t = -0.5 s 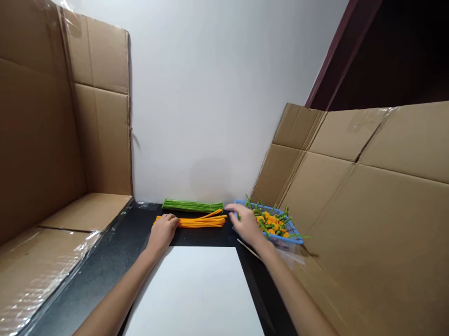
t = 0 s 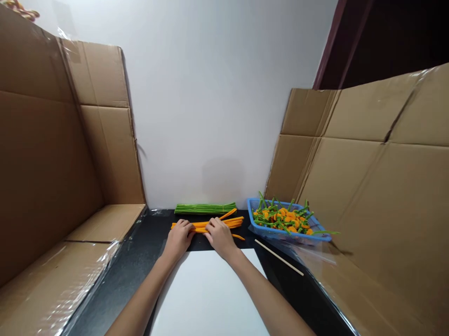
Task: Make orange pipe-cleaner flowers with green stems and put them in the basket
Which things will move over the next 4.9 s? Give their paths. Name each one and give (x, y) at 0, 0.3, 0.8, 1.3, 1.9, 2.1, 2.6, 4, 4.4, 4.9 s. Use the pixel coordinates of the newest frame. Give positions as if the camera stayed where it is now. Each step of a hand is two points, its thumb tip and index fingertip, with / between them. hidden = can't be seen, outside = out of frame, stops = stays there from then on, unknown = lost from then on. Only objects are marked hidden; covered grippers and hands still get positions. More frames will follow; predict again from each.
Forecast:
bundle of orange pipe cleaners: (205, 227) (204, 226) (205, 225) (205, 223) (206, 222) (206, 222) (205, 209) (209, 228) stops
orange pipe cleaner with curved end: hidden hidden hidden hidden (222, 208) (228, 227) (241, 285) stops
straight orange pipe cleaner: hidden hidden hidden hidden (224, 207) (229, 227) (237, 270) stops
left hand: (194, 231)/(196, 232) (192, 230)/(193, 231) (191, 229)/(192, 228) (193, 229)/(193, 230) (189, 227)/(190, 228) (189, 229)/(189, 219) (189, 220)/(189, 221) (192, 229)/(195, 228) (192, 231)/(194, 229) (191, 234)/(194, 232)
right hand: (206, 232)/(206, 232) (206, 229)/(207, 234) (206, 229)/(207, 229) (208, 224)/(208, 228) (230, 206)/(233, 216) (232, 225)/(239, 233) (211, 237)/(212, 231) (212, 230)/(209, 231) (210, 231)/(209, 233) (205, 238)/(207, 240)

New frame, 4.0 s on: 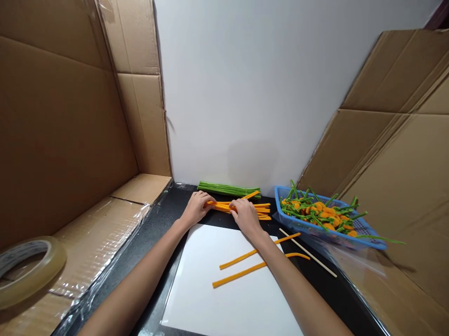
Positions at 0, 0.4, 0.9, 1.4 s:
right hand: (233, 209)/(229, 209) (231, 210)/(230, 211) (225, 215)/(226, 218) (224, 218)/(225, 217)

